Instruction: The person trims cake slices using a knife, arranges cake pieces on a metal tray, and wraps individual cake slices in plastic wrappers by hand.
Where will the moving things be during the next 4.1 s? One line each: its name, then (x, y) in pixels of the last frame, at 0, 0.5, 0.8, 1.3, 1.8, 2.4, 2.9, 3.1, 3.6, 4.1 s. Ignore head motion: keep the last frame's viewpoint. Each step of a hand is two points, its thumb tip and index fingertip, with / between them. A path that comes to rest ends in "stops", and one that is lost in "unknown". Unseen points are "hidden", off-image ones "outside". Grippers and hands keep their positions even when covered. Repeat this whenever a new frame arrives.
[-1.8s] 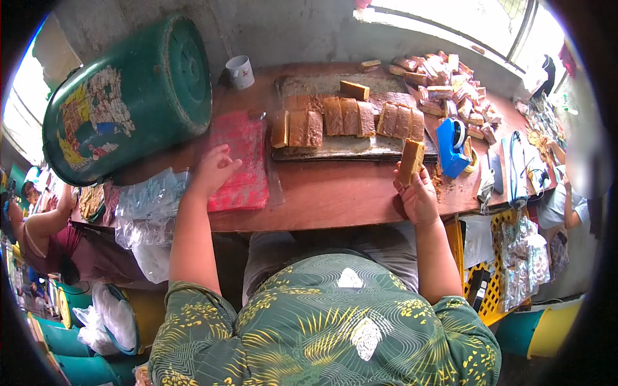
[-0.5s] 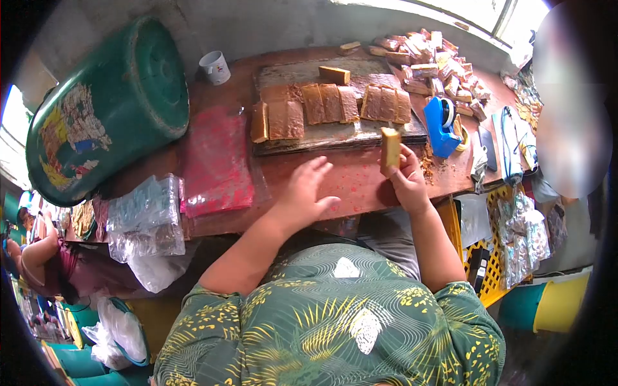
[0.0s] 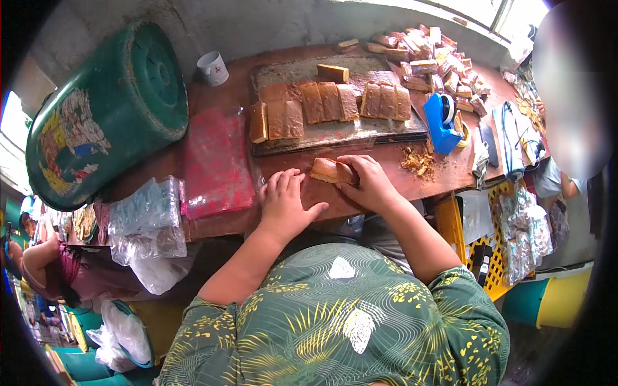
brown cake slice: (331, 172) (335, 174) (335, 174) (346, 180) (342, 184) (342, 186) (342, 192) (341, 186) (357, 175) (354, 190)
clear red-printed plastic wrapper: (323, 185) (331, 179) (334, 172) (346, 174) (343, 180) (342, 184) (342, 190) (342, 184) (358, 174) (356, 189)
left hand: (323, 208)/(301, 176) (339, 147)/(332, 127) (331, 139)/(335, 133) (345, 179)/(354, 142) (321, 174)/(322, 160) (313, 189)/(307, 184) (310, 204)/(314, 198) (312, 185)/(311, 184) (345, 182)/(349, 160) (359, 213)/(354, 164)
right hand: (341, 187)/(340, 158) (371, 214)/(365, 192) (347, 217)/(339, 207) (353, 178)/(356, 166) (367, 174)/(370, 171) (369, 188)/(376, 183) (372, 204)/(367, 200) (370, 187)/(368, 182) (374, 187)/(379, 161) (402, 168)/(406, 156)

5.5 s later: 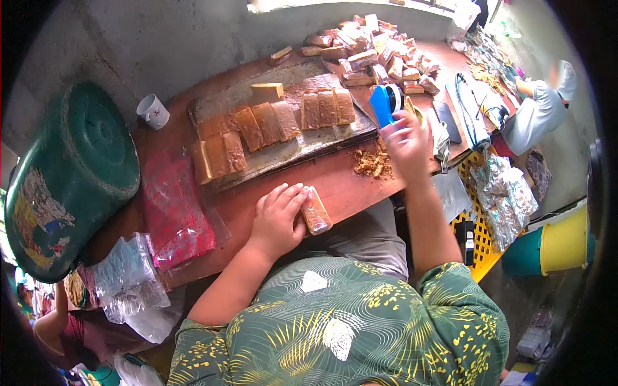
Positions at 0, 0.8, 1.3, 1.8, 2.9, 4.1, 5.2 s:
brown cake slice: (345, 106) (345, 106) (345, 106) (344, 106) (304, 185) (297, 197) (290, 201)
clear red-printed plastic wrapper: hidden hidden hidden (177, 204) (293, 212) (295, 189) (290, 197)
left hand: (301, 218)/(304, 194) (316, 223)/(307, 203) (316, 228)/(307, 211) (179, 203)/(169, 203) (280, 224)/(257, 190) (288, 189)/(294, 160) (268, 206)/(263, 202)
right hand: (383, 128)/(393, 116) (331, 188)/(333, 186) (319, 228)/(329, 210) (346, 98)/(360, 87) (314, 203)/(307, 169) (303, 189)/(301, 178) (314, 193)/(317, 190)

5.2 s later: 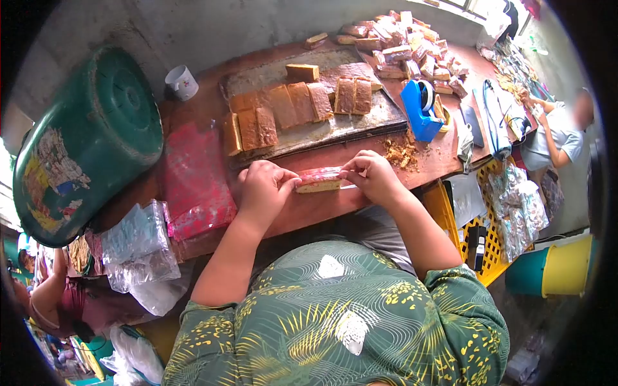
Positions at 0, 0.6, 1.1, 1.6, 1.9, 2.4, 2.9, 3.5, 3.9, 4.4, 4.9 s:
brown cake slice: (319, 180) (319, 188) (323, 178) (334, 186) (338, 194) (343, 194) (322, 198) (330, 193) (341, 192) (339, 193) (343, 169)
clear red-printed plastic wrapper: (319, 177) (321, 185) (323, 178) (334, 186) (341, 200) (349, 198) (322, 198) (330, 193) (341, 190) (339, 193) (343, 169)
left hand: (296, 183)/(291, 178) (295, 206)/(298, 199) (308, 180)/(302, 167) (334, 206)/(331, 174) (335, 207)/(332, 175) (324, 198)/(326, 181) (332, 204)/(326, 189) (333, 194)/(324, 179) (331, 194)/(338, 183) (330, 196)/(340, 184) (338, 170)/(335, 152)
right hand: (343, 175)/(346, 173) (350, 197)/(343, 190) (336, 215)/(342, 183) (347, 211)/(340, 200) (440, 111)/(442, 108) (438, 128)/(444, 136) (326, 202)/(338, 193) (344, 203)/(344, 185) (357, 191)/(361, 182) (356, 202)/(351, 197) (346, 201)/(350, 166)

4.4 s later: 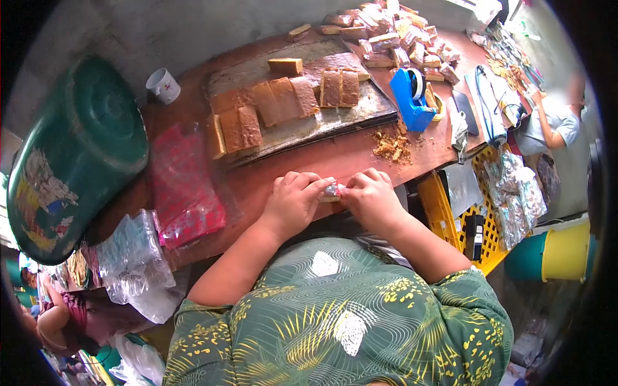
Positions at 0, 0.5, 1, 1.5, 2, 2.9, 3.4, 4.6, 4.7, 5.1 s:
brown cake slice: (329, 192) (332, 167) (334, 183) (334, 184) (325, 183) hidden hidden hidden hidden hidden
brown cake slice: (349, 89) (349, 89) (349, 89) (349, 89) (349, 89) (351, 89) (380, 115) (296, 178) stops
clear red-printed plastic wrapper: (329, 191) (332, 167) (334, 183) (334, 180) (325, 183) hidden hidden hidden hidden hidden
clear red-printed plastic wrapper: hidden hidden hidden hidden hidden (184, 178) (190, 177) (291, 185) (290, 184) (293, 178)
left hand: (319, 196)/(329, 182) (326, 169)/(323, 149) (325, 157)/(330, 151) (334, 167)/(336, 157) (337, 185)/(330, 163) (190, 184)/(182, 188) (170, 181)/(171, 182) (289, 194)/(266, 159) (284, 164)/(262, 130) (288, 151)/(290, 139)
right hand: (348, 200)/(342, 195) (336, 200)/(339, 164) (427, 97)/(425, 99) (430, 124)/(435, 128) (328, 191)/(334, 191) (350, 83)/(366, 67) (386, 105)/(375, 98) (305, 190)/(294, 160) (310, 210)/(299, 181) (320, 190)/(317, 183)

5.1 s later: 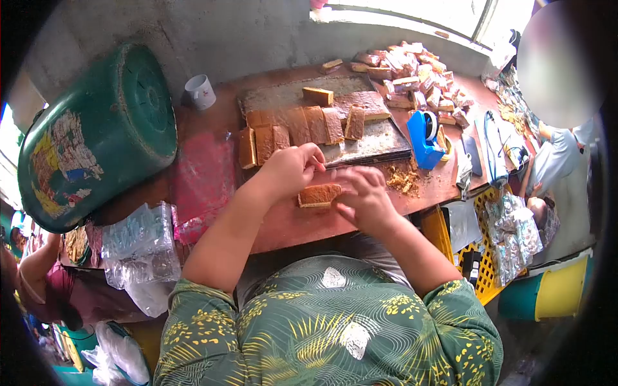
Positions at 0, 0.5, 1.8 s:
left hand: (316, 170)/(319, 161) (318, 198)/(324, 169) (298, 215)/(299, 211)
right hand: (339, 208)/(337, 202) (334, 198)/(339, 192) (349, 215)/(345, 207)

